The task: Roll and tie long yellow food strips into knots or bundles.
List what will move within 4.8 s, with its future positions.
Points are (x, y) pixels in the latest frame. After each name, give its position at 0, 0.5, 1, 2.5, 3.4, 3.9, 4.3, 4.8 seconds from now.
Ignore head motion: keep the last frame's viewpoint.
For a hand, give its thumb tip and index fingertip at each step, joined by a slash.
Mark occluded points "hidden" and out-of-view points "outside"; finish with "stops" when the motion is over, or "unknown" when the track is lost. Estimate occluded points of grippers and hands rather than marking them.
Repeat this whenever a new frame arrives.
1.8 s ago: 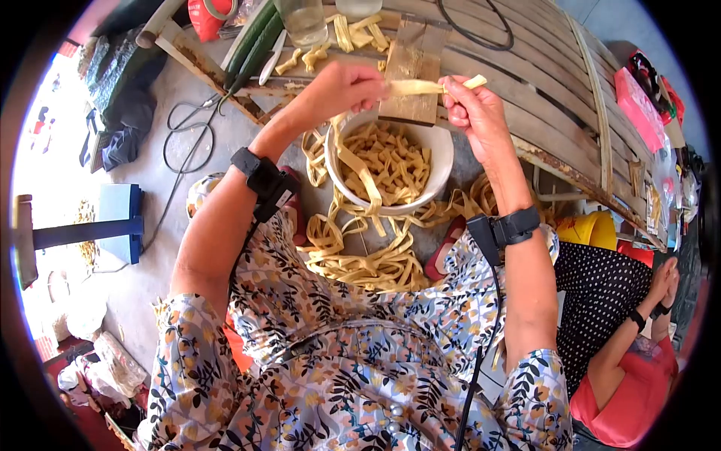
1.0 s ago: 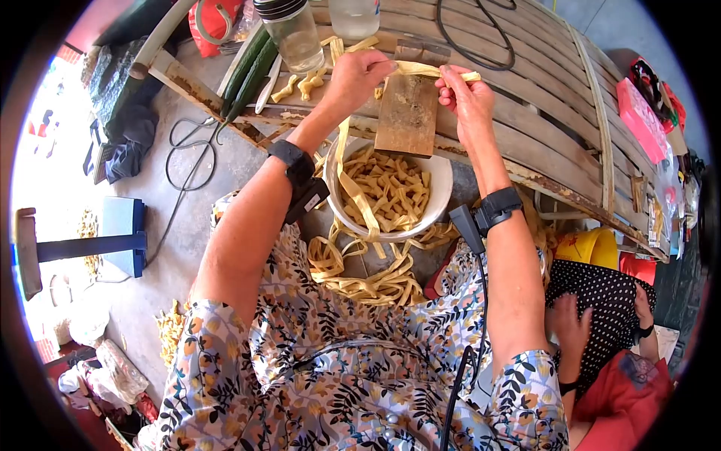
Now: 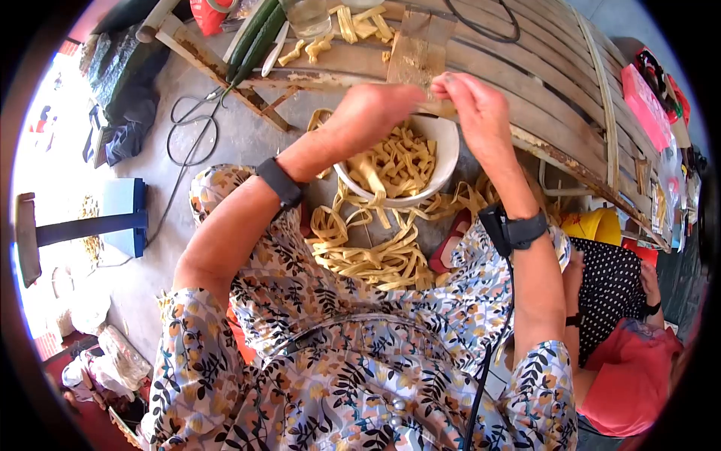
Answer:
long yellow food strip: (434, 107) (412, 125) (424, 124) (426, 118) (412, 74) (369, 138) (373, 123) (418, 60)
yellow food knot: hidden hidden hidden (452, 102) (458, 76) (436, 70) (436, 67) (471, 53)
left hand: (410, 106)/(419, 97) (404, 104)/(405, 104) (422, 124)/(439, 142) (412, 120)/(410, 135) (389, 78)/(388, 94) (434, 85)/(434, 87) (418, 83)/(424, 85) (400, 61)/(399, 67)
right hand: (451, 81)/(442, 83) (414, 137)/(389, 150) (410, 138)/(403, 115) (429, 113)/(424, 112) (466, 68)/(456, 70) (449, 68)/(445, 70) (453, 63)/(446, 68) (457, 56)/(456, 61)

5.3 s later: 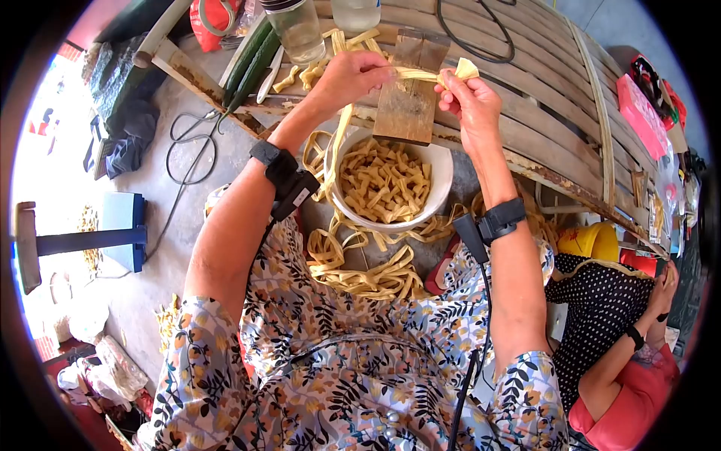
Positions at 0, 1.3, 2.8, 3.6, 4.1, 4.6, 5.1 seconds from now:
long yellow food strip: (408, 73) (405, 107) (427, 154) (422, 162) (420, 150) stops
left hand: (394, 73)/(391, 76) (391, 114)/(395, 109) (397, 158)/(415, 142) (421, 167)/(437, 189) (409, 136)/(412, 143) (414, 139)/(417, 151) (409, 150)/(410, 172)
right hand: (450, 74)/(443, 74) (451, 119)/(448, 113) (432, 139)/(427, 151) (409, 174)/(404, 155) (416, 153)/(416, 153) (428, 144)/(425, 134) (424, 146)/(421, 146)

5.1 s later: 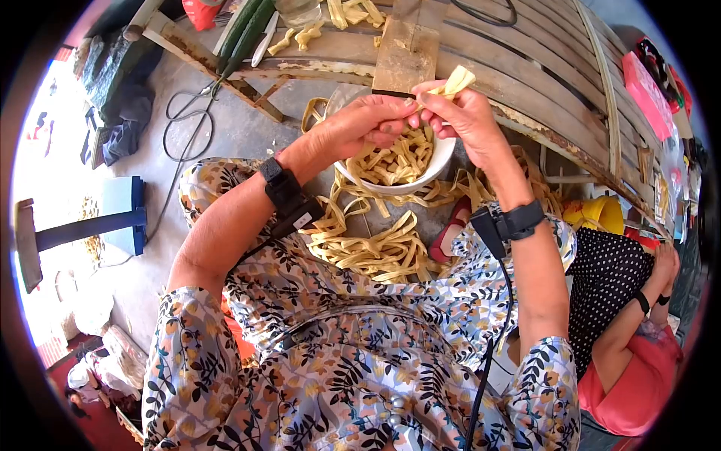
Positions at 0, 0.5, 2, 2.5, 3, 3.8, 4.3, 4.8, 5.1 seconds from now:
long yellow food strip: (419, 105) (412, 97) (431, 98) (416, 126) (436, 117) (421, 95) (415, 98) (416, 98) (408, 103)
left hand: (410, 101)/(412, 124) (400, 97)/(398, 117) (400, 98)/(406, 89) (390, 117)/(400, 112) (411, 104)/(412, 130) (417, 88)/(415, 92) (415, 79)/(419, 104) (407, 95)/(406, 113) (411, 111)/(407, 125)
right hand: (427, 97)/(423, 98) (433, 89)/(427, 92) (439, 75)/(436, 73) (440, 139)/(437, 140) (414, 132)/(390, 119) (412, 100)/(412, 102) (468, 64)/(463, 59) (427, 92)/(420, 88) (437, 78)/(430, 85)

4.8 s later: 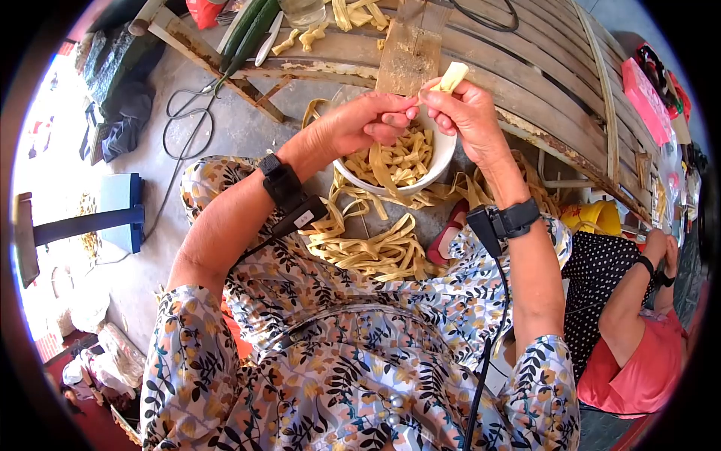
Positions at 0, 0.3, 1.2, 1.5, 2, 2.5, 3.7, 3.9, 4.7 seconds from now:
long yellow food strip: (419, 101) (411, 106) (419, 60) (413, 27) (407, 27) (389, 64) (429, 117) (420, 119) (361, 168)
yellow food knot: (449, 80) (451, 77) (463, 48) (464, 30) (459, 33) (437, 97) hidden hidden hidden
left hand: (410, 98)/(409, 116) (413, 114)/(410, 128) (410, 72)/(411, 82) (402, 25)/(399, 38) (394, 22)/(391, 32) (386, 61)/(405, 74) (398, 93)/(407, 105) (413, 120)/(428, 146) (418, 105)/(410, 99)
right hand: (430, 96)/(423, 92) (440, 82)/(433, 89) (457, 41)/(442, 51) (460, 24)/(447, 29) (455, 27)/(445, 34) (448, 85)/(428, 97) (422, 130)/(393, 121) (411, 118)/(399, 106) (412, 108)/(409, 103)

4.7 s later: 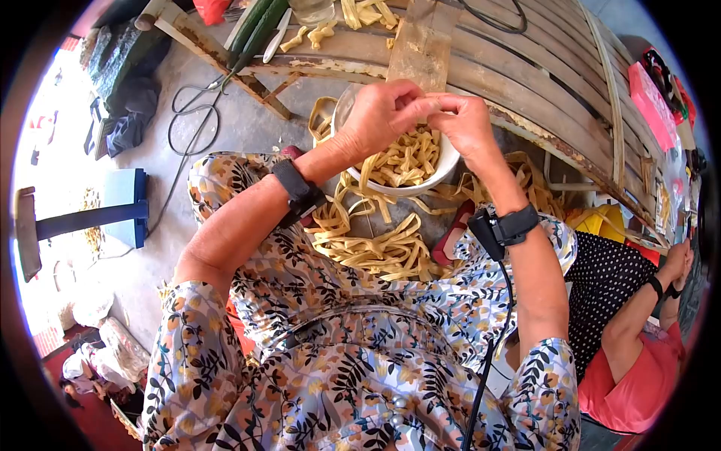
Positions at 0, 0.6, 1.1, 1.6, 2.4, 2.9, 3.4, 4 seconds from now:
long yellow food strip: (370, 167) (439, 98) (406, 116) (424, 98) (426, 99) (420, 90) (418, 95) (427, 41)
yellow food knot: hidden (460, 90) (449, 90) (443, 84) (458, 83) (453, 74) (461, 71) (488, 40)
left hand: (428, 105)/(420, 98) (431, 98)/(439, 114) (431, 96)/(441, 114) (432, 106)/(440, 110) (410, 103)/(418, 115) (411, 94)/(415, 114) (414, 99)/(416, 114) (401, 38)/(402, 51)
right hand: (422, 108)/(418, 103) (481, 78)/(474, 73) (454, 82)/(441, 85) (444, 85)/(430, 88) (461, 72)/(455, 73) (427, 95)/(423, 84) (442, 80)/(437, 88) (472, 40)/(464, 51)

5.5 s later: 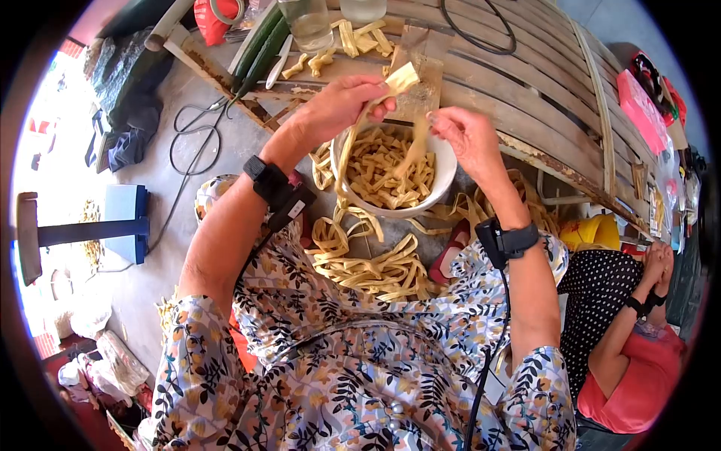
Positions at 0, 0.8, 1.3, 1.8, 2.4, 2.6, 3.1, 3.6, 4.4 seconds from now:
long yellow food strip: (394, 83) (428, 131) (413, 166) (417, 151) (421, 136) (371, 201) (435, 122) (425, 128) (420, 132)
left hand: (386, 87)/(398, 100) (407, 131)/(408, 125) (403, 140)/(397, 144) (421, 153)/(434, 168) (416, 128)/(416, 131) (426, 142)/(415, 134) (419, 126)/(427, 139) (411, 129)/(414, 145) (415, 129)/(418, 142)
right hand: (429, 119)/(433, 121) (451, 104)/(440, 104) (408, 185)/(401, 194) (405, 162)/(403, 145) (413, 137)/(416, 142) (418, 145)/(418, 142) (466, 100)/(456, 98) (433, 127)/(426, 125) (433, 114)/(424, 118)

